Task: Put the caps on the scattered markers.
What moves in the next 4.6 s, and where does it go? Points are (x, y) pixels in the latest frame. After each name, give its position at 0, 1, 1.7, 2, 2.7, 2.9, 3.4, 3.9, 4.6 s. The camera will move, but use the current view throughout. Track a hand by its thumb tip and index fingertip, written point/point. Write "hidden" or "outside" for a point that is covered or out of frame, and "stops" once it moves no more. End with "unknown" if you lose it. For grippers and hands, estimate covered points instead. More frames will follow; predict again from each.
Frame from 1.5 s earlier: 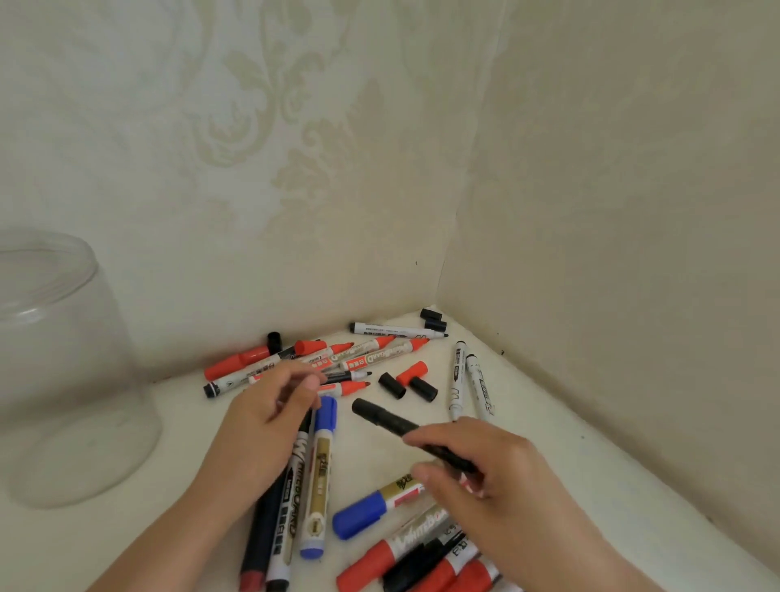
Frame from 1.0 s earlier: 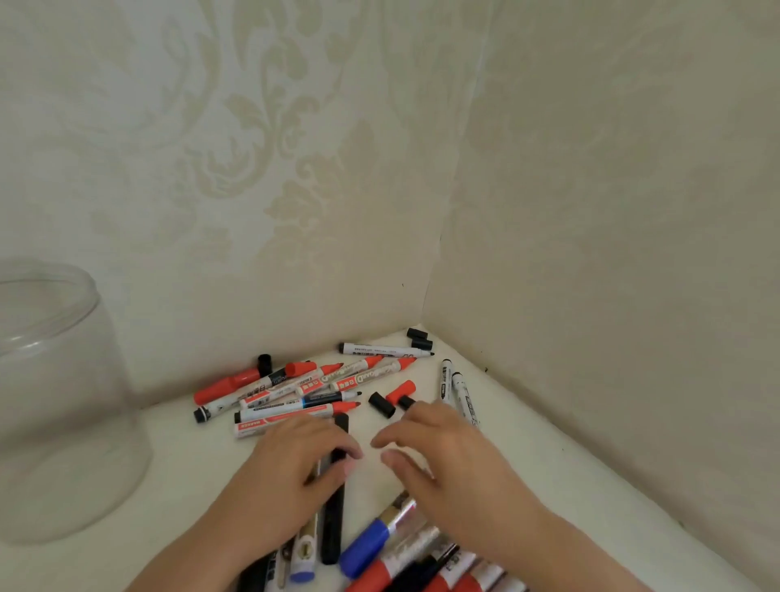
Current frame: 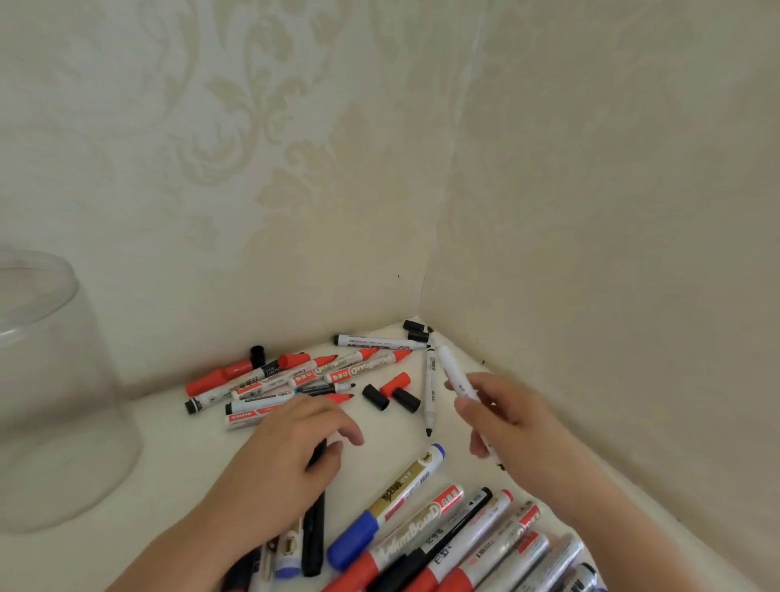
white marker with black tip: (466, 393) (472, 422) (436, 444) (446, 450) (423, 449) (348, 460) (348, 471) stops
black marker cap: (375, 397) (367, 417) (377, 443) (379, 447) (360, 406) (327, 373) (364, 404) stops
white marker with black tip: (429, 391) (429, 391) (429, 391) (429, 391) (429, 391) (429, 391) (429, 391) (440, 404) (429, 430)
black marker cap: (406, 399) (406, 399) (406, 399) (406, 399) (406, 399) (406, 399) (406, 399) (409, 403) (354, 393)
left hand: (345, 438)/(370, 445) (380, 427)/(389, 411) (399, 468)/(397, 442) (402, 467)/(398, 450) (382, 413)/(388, 395) (341, 374)/(343, 361) (390, 389)/(387, 381) (409, 393)/(425, 370) (358, 408)/(356, 381)
right hand: (456, 393)/(443, 396) (470, 434)/(449, 412) (449, 452)/(425, 424) (439, 467)/(430, 445) (411, 474)/(396, 444) (426, 451)/(400, 436) (492, 396)/(462, 382) (451, 393)/(425, 385) (437, 452)/(412, 422)

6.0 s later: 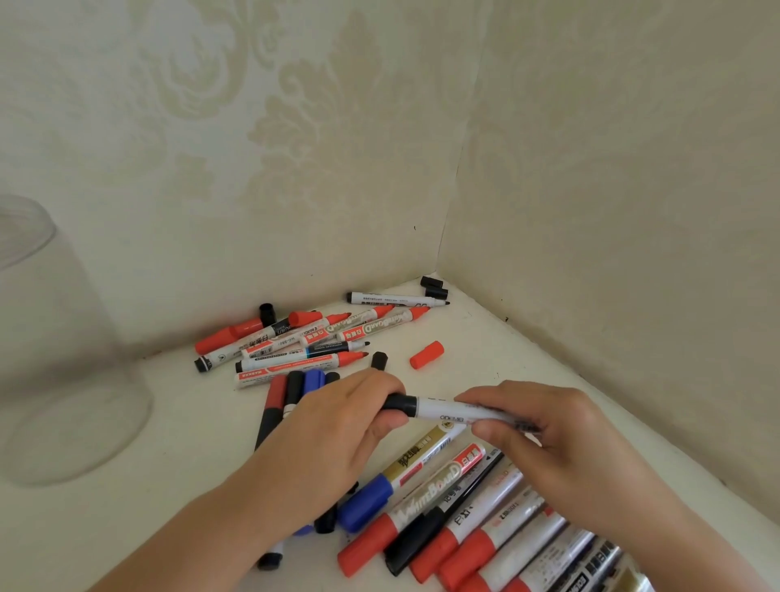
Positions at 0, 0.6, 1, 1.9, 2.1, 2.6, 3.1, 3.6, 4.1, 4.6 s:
slim all-black marker: (327, 519) (327, 519) (327, 519) (327, 519) (327, 519) (327, 519) (409, 468) (429, 404) stops
white marker with black tip: (361, 431) (361, 431) (361, 431) (361, 431) (361, 431) (361, 431) (406, 398) (443, 372) (426, 349) (414, 363)
black marker cap: (379, 361) (379, 361) (379, 361) (379, 361) (379, 361) (379, 361) (398, 345) (415, 331) stops
white marker with black tip: (466, 413) (538, 366) (527, 362) (565, 367) stops
black marker cap: (400, 404) (489, 334) (493, 334) (512, 326) stops
red marker cap: (425, 355) (425, 355) (425, 355) (512, 305) (644, 400) hidden hidden hidden hidden (434, 384)
white marker with red tip: (300, 369) (300, 369) (300, 369) (300, 347) (297, 323) (350, 350) (394, 334) (392, 321) (339, 385) (352, 416)
black marker with red ends: (271, 417) (271, 417) (271, 417) (271, 417) (271, 417) (258, 554) (364, 512) (391, 454) (404, 424) (389, 420)
white whiteboard marker with black cap: (292, 393) (292, 393) (292, 393) (292, 393) (292, 393) (274, 542) (377, 502) (382, 420) stops
gold-label marker with blue cap: (313, 382) (313, 382) (313, 382) (313, 382) (313, 382) (319, 498) (398, 468) (422, 414) (405, 359) (385, 404)
gold-label marker with blue cap: (402, 470) (402, 470) (402, 470) (402, 470) (402, 470) (389, 455) (425, 417) (463, 346) (438, 364) (438, 364)
white marker with red cap: (412, 508) (412, 508) (412, 508) (412, 508) (412, 508) (403, 501) (513, 435) stops
slim black marker with grey label: (444, 510) (444, 510) (444, 510) (444, 510) (444, 510) (421, 495) (524, 411) stops
bunch of red, black and blue capped markers: (526, 543) (526, 543) (526, 543) (526, 543) (526, 543) (481, 514) (492, 403) (543, 368) (536, 374) (536, 374)
left hand: (414, 418)/(411, 413) (348, 370)/(368, 362) (277, 347)/(299, 339) (291, 363)/(282, 335) (278, 345)/(276, 322) (337, 360)/(334, 339) (386, 348)/(376, 325) (383, 339)/(383, 324) (338, 405)/(347, 384) (350, 434)/(354, 422)
right hand: (465, 420)/(441, 409) (559, 386)/(533, 348) (510, 370)/(478, 356) (501, 306)/(512, 285) (631, 431)/(589, 401) (477, 472)/(496, 418) (467, 342)/(465, 316) (467, 375)/(465, 364) (408, 394)/(392, 390) (442, 358)/(429, 375)

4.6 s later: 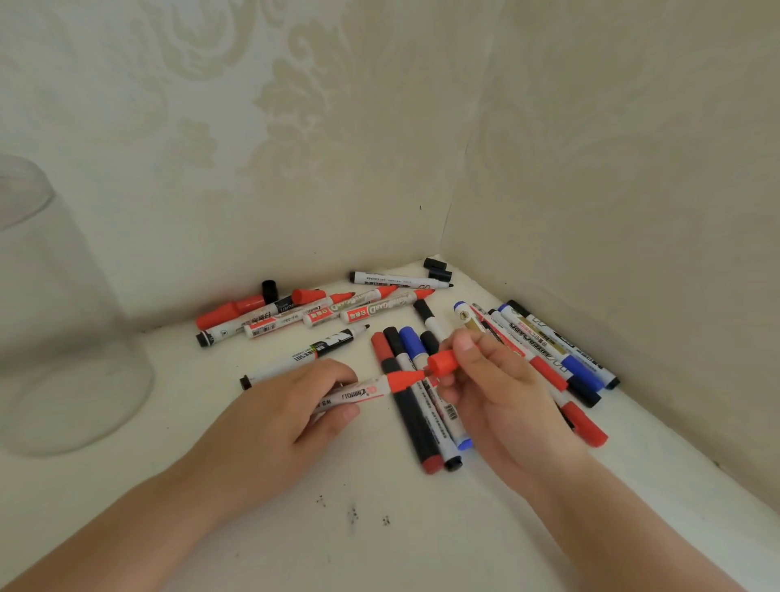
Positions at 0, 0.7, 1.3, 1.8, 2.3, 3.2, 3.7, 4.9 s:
red marker cap: (444, 363) (434, 404) (399, 457) stops
white marker with red tip: (360, 393) (394, 415) (378, 385) (377, 394) stops
white marker with black label: (305, 356) (305, 356) (305, 356) (280, 369) (216, 335) (310, 385) (334, 397) (346, 413)
black marker cap: (440, 275) (440, 275) (440, 275) (440, 275) (439, 272) (428, 377) (460, 358) (437, 387)
left hand: (359, 411)/(361, 399) (389, 415)/(387, 418) (316, 382)/(327, 341) (297, 367)/(307, 320) (263, 313)/(302, 318) (340, 392)/(361, 383) (354, 402)/(366, 382) (364, 412)/(381, 394)
right hand: (450, 338)/(437, 354) (432, 365)/(433, 413) (359, 458)/(373, 451) (427, 326)/(417, 340) (446, 261)/(434, 256) (427, 398)/(416, 344) (465, 365)/(440, 337) (445, 395)/(437, 378)

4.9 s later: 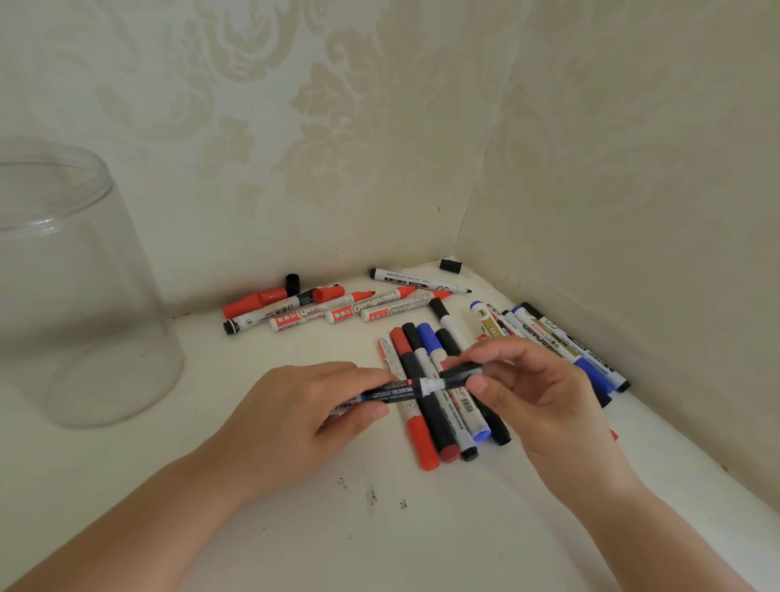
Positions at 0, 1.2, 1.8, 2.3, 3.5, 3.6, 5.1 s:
white marker with black label: (375, 395) (337, 382) (392, 418) stops
black marker cap: (462, 375) (354, 324) (367, 345) stops
white marker with red tip: hidden hidden (385, 301) (307, 335) (299, 329) (317, 338) (304, 341)
red marker cap: (328, 293) (328, 293) (328, 293) (328, 293) (425, 331) (433, 336) (350, 314)
left hand: (389, 398)/(403, 383) (355, 349)/(378, 333) (337, 349)/(360, 352) (349, 340)/(333, 291) (344, 344)/(354, 328) (351, 355)/(359, 333) (342, 354)/(340, 338)
right hand: (465, 386)/(459, 368) (475, 343)/(461, 323) (418, 298)/(400, 290) (363, 340)/(336, 335) (438, 318)/(420, 321) (445, 327)/(429, 328) (425, 338)/(417, 315)

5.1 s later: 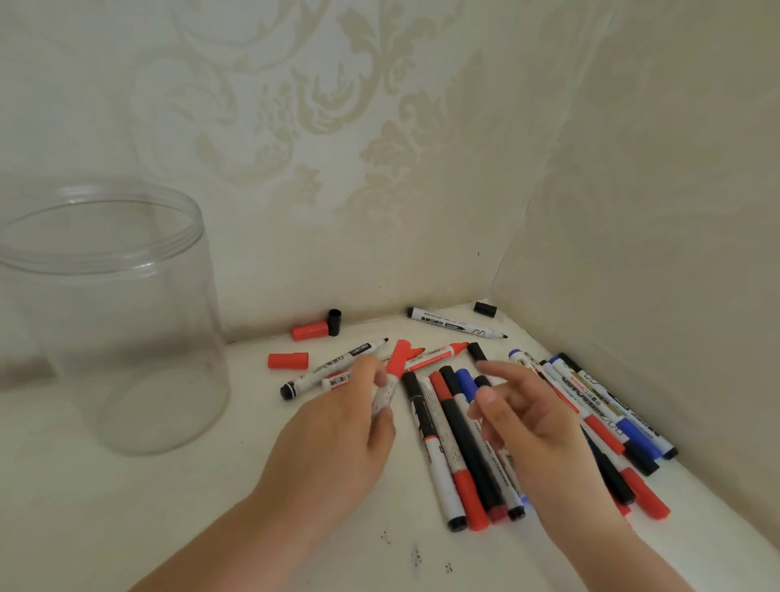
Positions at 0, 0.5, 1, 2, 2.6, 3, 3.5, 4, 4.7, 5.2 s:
white marker with red tip: (383, 397) (302, 509) stops
red marker cap: (399, 358) (317, 433) stops
white marker with red tip: (431, 358) (431, 358) (406, 374) (547, 422) (528, 452) (539, 473) (426, 490) (436, 487) stops
red marker cap: (288, 360) (288, 360) (298, 365) (414, 408) (421, 433) (445, 457) (390, 418) (407, 409) stops
white marker with red tip: (353, 376) (353, 376) (353, 376) (353, 376) (353, 376) (353, 376) (353, 376) (353, 376) (412, 351) (537, 412)
left hand: (391, 400)/(391, 383) (379, 394)/(391, 389) (281, 365)/(298, 333) (425, 421)/(431, 401) (442, 447)/(448, 426) (466, 464)/(444, 469) (379, 396)/(398, 397) (306, 374)/(328, 340) (310, 368)/(323, 335) (310, 348)/(311, 325)
right hand: (476, 390)/(469, 366) (437, 372)/(416, 367) (430, 357)/(410, 342) (542, 405)/(521, 404) (505, 448)/(477, 434) (525, 441)/(494, 469) (407, 530)/(383, 472) (426, 463)/(393, 413) (415, 363)/(411, 355) (558, 405)/(533, 396)

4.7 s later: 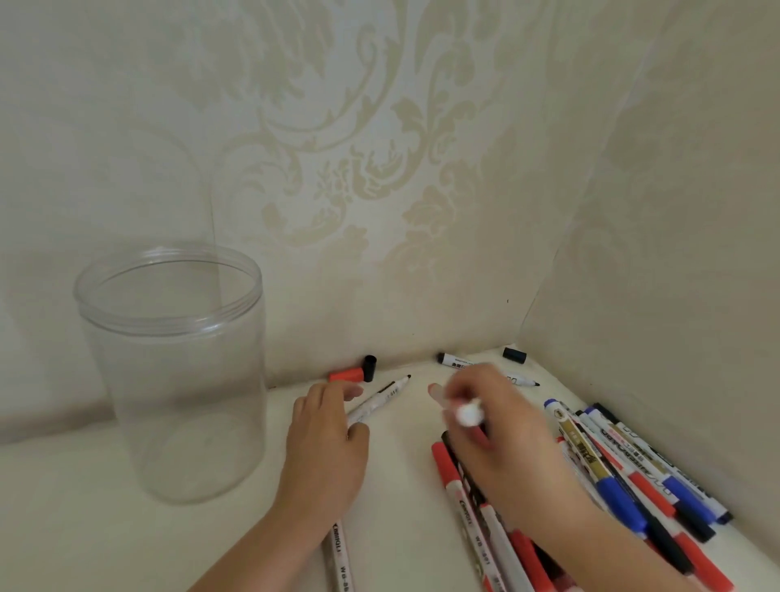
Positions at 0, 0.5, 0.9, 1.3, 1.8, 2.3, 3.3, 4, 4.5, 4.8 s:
white marker with red tip: (456, 404) (585, 471) (606, 474) (596, 482) (611, 491) (601, 511) (470, 551) (481, 549) stops
red marker cap: (346, 375) (353, 378) (401, 387) (478, 494) (477, 499) (479, 500) (437, 468) (442, 467) stops
white marker with black tip and striped end: (372, 404) (372, 404) (372, 404) (372, 404) (372, 404) (372, 404) (377, 418) (395, 444) (544, 528) (582, 526)
black marker cap: (368, 367) (368, 367) (368, 367) (368, 367) (368, 367) (368, 367) (368, 367) (380, 371) (390, 375) (425, 456)
left hand: (348, 415)/(361, 383) (345, 394)/(346, 370) (416, 398)/(424, 363) (503, 524)/(497, 476) (502, 529)/(506, 484) (503, 508)/(471, 505) (374, 434)/(392, 419) (371, 373)/(385, 348) (400, 379)/(416, 379) (463, 473)/(456, 445)
right hand: (458, 416)/(457, 409) (606, 463)/(578, 453) (624, 466)/(591, 452) (615, 467)/(589, 464) (650, 498)/(577, 463) (623, 532)/(546, 493) outside/(426, 515) (431, 470)/(403, 437) outside (545, 531)/(556, 509)

